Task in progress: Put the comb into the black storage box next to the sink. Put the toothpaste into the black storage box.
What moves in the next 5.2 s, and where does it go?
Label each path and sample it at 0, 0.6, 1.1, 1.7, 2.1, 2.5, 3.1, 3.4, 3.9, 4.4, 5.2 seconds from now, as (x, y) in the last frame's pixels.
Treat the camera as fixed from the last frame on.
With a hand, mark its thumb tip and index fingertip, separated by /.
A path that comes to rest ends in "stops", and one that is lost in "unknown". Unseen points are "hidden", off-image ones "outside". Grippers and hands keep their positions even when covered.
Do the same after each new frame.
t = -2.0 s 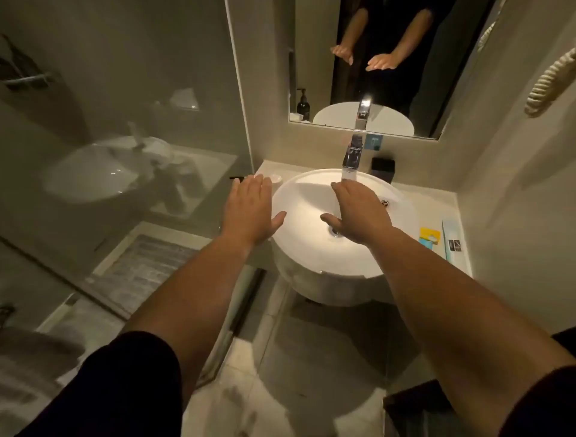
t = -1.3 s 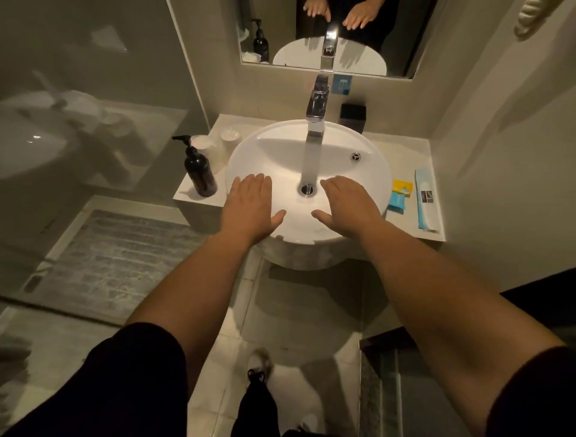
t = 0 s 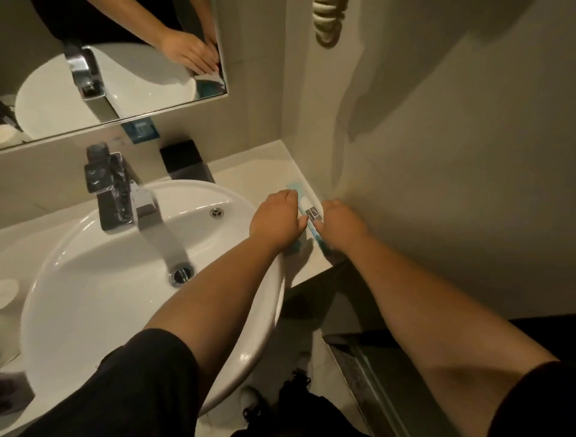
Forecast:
white comb packet with black label: (312, 214) (309, 215) (308, 212) (255, 159) (183, 124) (159, 116) (182, 150) stops
left hand: (306, 213)/(295, 193) (303, 219)/(297, 220) (297, 213)/(299, 219) (243, 160)/(248, 161) (168, 125)/(176, 128) (142, 118)/(151, 122) (167, 152)/(173, 157) (164, 149)/(171, 155) (168, 145)/(166, 152) (211, 173)/(202, 166) (299, 210)/(290, 202)
right hand: (313, 219)/(321, 211) (321, 221)/(318, 218) (313, 211)/(316, 213) (260, 167)/(264, 169) (188, 130)/(192, 134) (164, 120)/(171, 130) (186, 148)/(192, 159) (187, 147)/(193, 157) (188, 145)/(194, 139) (227, 174)/(225, 150) (304, 214)/(313, 206)

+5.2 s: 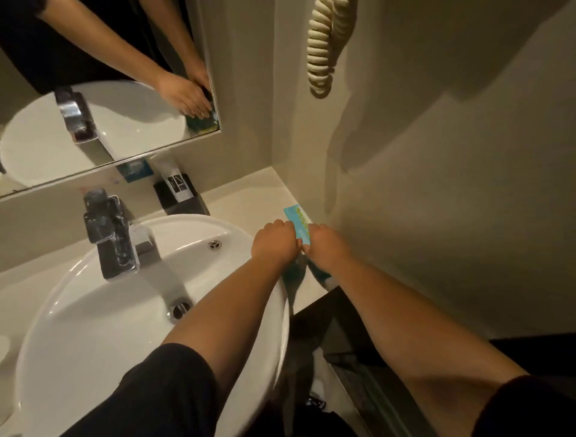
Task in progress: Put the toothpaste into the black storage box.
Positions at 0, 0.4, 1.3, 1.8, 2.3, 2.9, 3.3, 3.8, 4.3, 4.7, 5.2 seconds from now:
long blue dotted toothpaste packet: (303, 236) (311, 239) (308, 225) (233, 182) (164, 140) (155, 151) (166, 168) (169, 175) (171, 176) (171, 172) (170, 169)
left hand: (297, 237)/(287, 230) (300, 245)/(294, 241) (298, 232)/(292, 230) (231, 184)/(232, 189) (158, 155)/(165, 158) (146, 171)/(154, 171) (161, 188)/(169, 190) (160, 191)/(167, 196) (161, 191)/(166, 196) (164, 190)/(162, 195) (196, 196)/(186, 194)
right hand: (302, 241)/(309, 232) (313, 250)/(317, 247) (306, 234)/(313, 233) (247, 189)/(253, 198) (181, 150)/(185, 157) (168, 164)/(171, 168) (182, 179)/(185, 188) (185, 183)/(189, 193) (181, 181)/(186, 187) (186, 176)/(192, 180) (227, 180)/(234, 179)

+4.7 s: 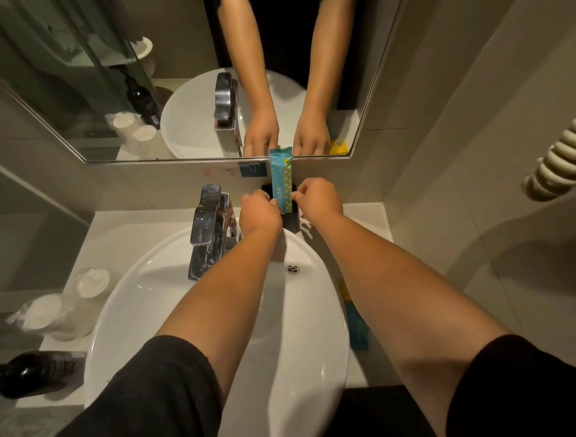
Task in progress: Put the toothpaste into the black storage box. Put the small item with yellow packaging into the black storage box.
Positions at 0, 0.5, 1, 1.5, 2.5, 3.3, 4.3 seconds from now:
small yellow sachet: (344, 290) (344, 290) (344, 290) (344, 290) (355, 281) (291, 178) (275, 208)
small blue sachet: (357, 328) (357, 328) (357, 328) (359, 323) (362, 295) (293, 195) (276, 212)
left hand: (270, 197)/(266, 199) (297, 219)/(289, 211) (300, 267)/(301, 238) stops
right hand: (295, 190)/(298, 196) (335, 214)/(341, 213) (373, 314)/(382, 320) (357, 322)/(362, 313) (362, 291)/(357, 271) (294, 195)/(297, 187) (289, 205)/(288, 202)

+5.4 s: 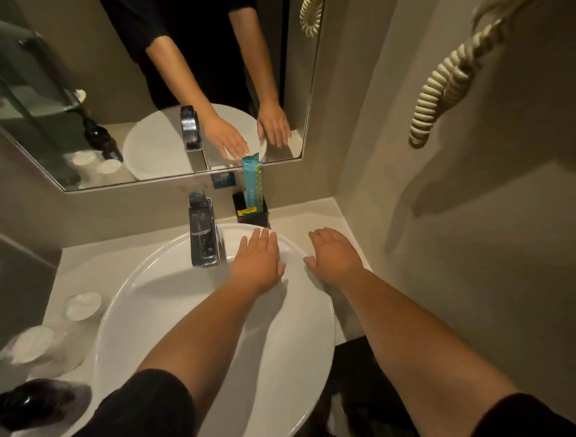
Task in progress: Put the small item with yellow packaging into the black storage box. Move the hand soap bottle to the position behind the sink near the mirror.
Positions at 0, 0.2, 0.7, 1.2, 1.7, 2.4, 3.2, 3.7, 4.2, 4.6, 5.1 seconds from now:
dark pump soap bottle: (43, 405) (43, 405) (43, 405) (43, 405) (43, 405) (42, 397) outside (43, 261) (96, 232) (110, 228) (114, 227)
left hand: (283, 258)/(272, 229) (282, 273)/(268, 244) (251, 349)/(228, 331) outside outside (25, 423)/(5, 394) outside (28, 273)/(19, 241) (84, 239)/(80, 216) (101, 235)/(97, 215) (104, 235)/(102, 219)
right hand: (305, 256)/(311, 232) (296, 276)/(302, 246) (270, 346)/(268, 305) outside/(159, 384) outside/(61, 401) (45, 416)/(38, 382) outside (48, 274)/(39, 243) (96, 242)/(94, 218) (110, 238)/(112, 219) (115, 237)/(118, 216)

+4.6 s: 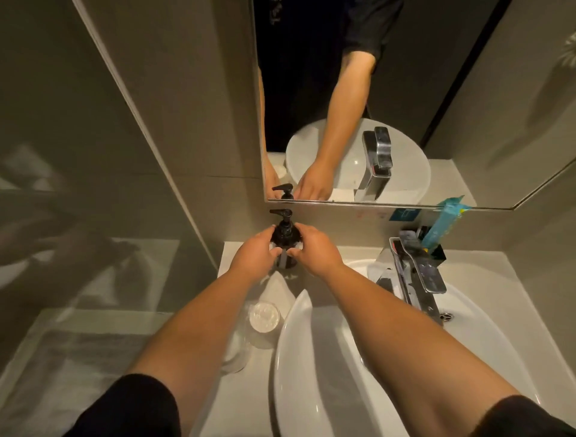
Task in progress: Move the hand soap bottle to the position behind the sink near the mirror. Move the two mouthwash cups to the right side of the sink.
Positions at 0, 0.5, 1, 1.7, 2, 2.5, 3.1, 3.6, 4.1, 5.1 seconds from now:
plastic-wrapped white cup: (234, 351) (234, 351) (234, 351) (234, 351) (234, 351) (234, 351) (226, 347) (221, 350) (271, 370) (539, 325)
left hand: (279, 246)/(276, 223) (275, 243)/(273, 226) (276, 244)/(271, 226) (269, 244)/(257, 222) (264, 257)/(252, 229) (220, 325)/(192, 301) (216, 360)/(205, 332) (214, 370)/(207, 348) (261, 399)/(251, 377) (554, 339)/(534, 315)
right hand: (288, 251)/(290, 231) (285, 248)/(289, 227) (286, 248)/(289, 226) (293, 252)/(304, 222) (292, 264)/(298, 235) (264, 329)/(259, 291) (234, 362)/(232, 343) (225, 364)/(232, 342) (282, 394)/(285, 358) (575, 350)/(564, 324)

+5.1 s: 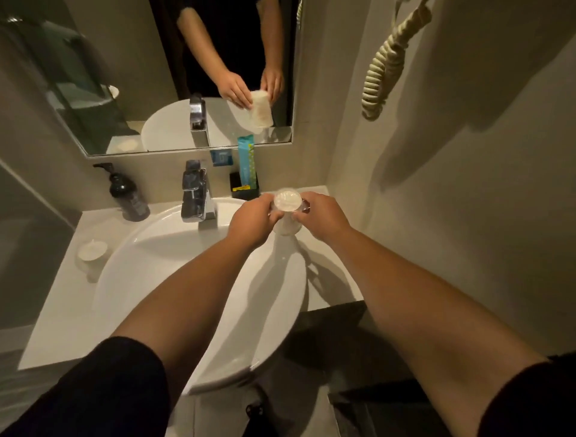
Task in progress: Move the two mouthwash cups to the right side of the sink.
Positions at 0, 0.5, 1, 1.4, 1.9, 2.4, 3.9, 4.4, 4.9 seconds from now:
plastic-wrapped white cup: (287, 209) (288, 183) (285, 190) stops
plastic-wrapped white cup: (94, 258) (94, 258) (94, 258) (94, 258) (94, 258) (94, 258) (94, 258) (96, 258) (78, 249)
left hand: (281, 210)/(277, 201) (284, 179)/(281, 172) (281, 186)/(279, 179) (281, 192)/(278, 183) (280, 181)/(274, 173) (279, 193)/(276, 183) (53, 278)/(41, 267) (85, 264)/(86, 250) (68, 256)/(63, 238)
right hand: (294, 215)/(294, 202) (293, 184)/(292, 173) (288, 190)/(290, 181) (286, 190)/(290, 182) (288, 189)/(295, 176) (296, 197)/(303, 182) (91, 273)/(107, 249) (100, 260)/(115, 249) (74, 254)/(87, 242)

